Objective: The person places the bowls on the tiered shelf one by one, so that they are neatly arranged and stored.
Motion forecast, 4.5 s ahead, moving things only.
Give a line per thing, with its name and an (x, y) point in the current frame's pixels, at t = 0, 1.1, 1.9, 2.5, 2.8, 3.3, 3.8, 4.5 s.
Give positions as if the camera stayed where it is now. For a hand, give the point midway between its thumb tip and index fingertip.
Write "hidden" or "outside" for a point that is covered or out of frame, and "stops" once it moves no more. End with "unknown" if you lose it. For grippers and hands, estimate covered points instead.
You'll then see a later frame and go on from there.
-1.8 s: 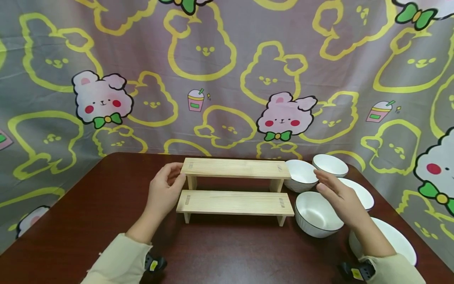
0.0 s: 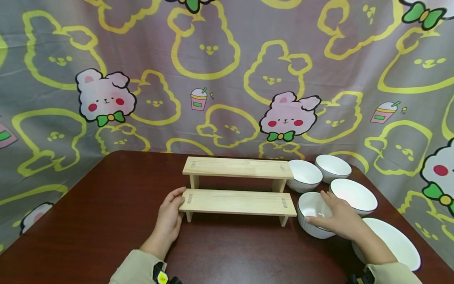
white ribbed bowl with dark rim: (321, 215) (321, 215) (324, 207) (321, 194) (316, 187) (300, 177) (278, 171) (252, 166)
right hand: (314, 205) (312, 203) (317, 195) (314, 181) (310, 175) (295, 164) (272, 160) (247, 157)

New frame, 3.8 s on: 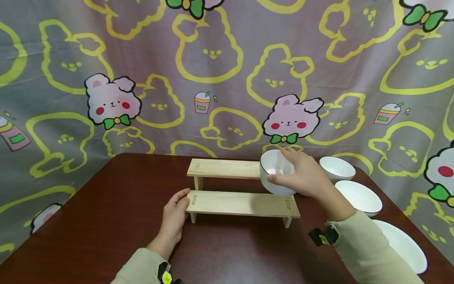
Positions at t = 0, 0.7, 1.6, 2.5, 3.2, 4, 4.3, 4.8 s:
white ribbed bowl with dark rim: (281, 173) (256, 168) (227, 163) (207, 156) (199, 156) stops
right hand: (275, 162) (250, 159) (221, 155) (199, 148) (190, 147) (194, 143) (197, 142) (217, 134)

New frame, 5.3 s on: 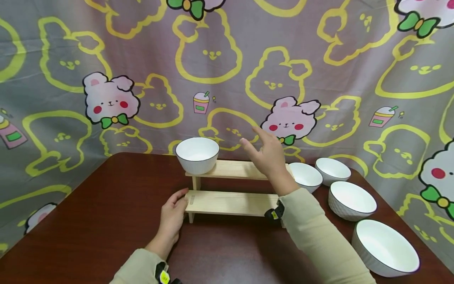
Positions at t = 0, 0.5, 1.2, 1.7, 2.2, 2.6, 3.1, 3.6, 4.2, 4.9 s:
white textured bowl with dark rim: (305, 177) (305, 177) (305, 177) (305, 177) (304, 179) (303, 180) (302, 179) (302, 180) (304, 174) (306, 166)
right hand: (247, 134) (279, 140) (308, 153) (306, 164) (302, 170) (298, 171) (297, 172) (297, 172) (301, 166) (304, 157)

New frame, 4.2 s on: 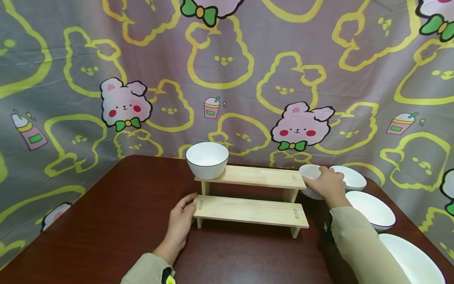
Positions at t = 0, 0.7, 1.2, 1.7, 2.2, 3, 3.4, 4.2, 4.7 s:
white textured bowl with dark rim: (316, 182) (318, 173) (317, 165) (309, 162) (294, 163) (269, 166) (257, 165) (250, 166) (249, 166)
right hand: (312, 173) (316, 164) (314, 155) (306, 152) (290, 151) (262, 156) (251, 156) (243, 156) (242, 156)

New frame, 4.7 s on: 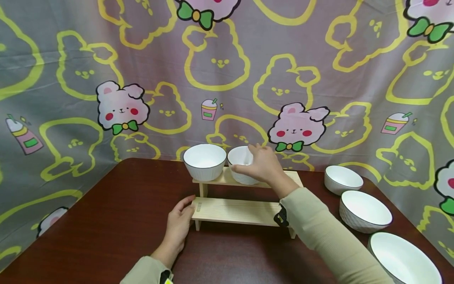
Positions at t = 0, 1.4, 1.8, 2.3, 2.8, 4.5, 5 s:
right hand: (240, 156) (275, 142) (298, 147) (336, 164) (375, 188) unknown

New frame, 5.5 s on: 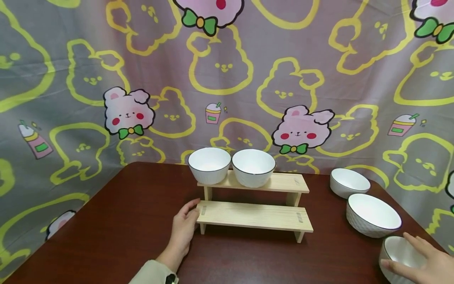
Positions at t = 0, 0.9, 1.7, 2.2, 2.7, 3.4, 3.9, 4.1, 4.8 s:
white ribbed bowl with dark rim: (404, 253) (401, 233) (369, 206) (343, 193) (326, 184) (305, 174) (298, 172) stops

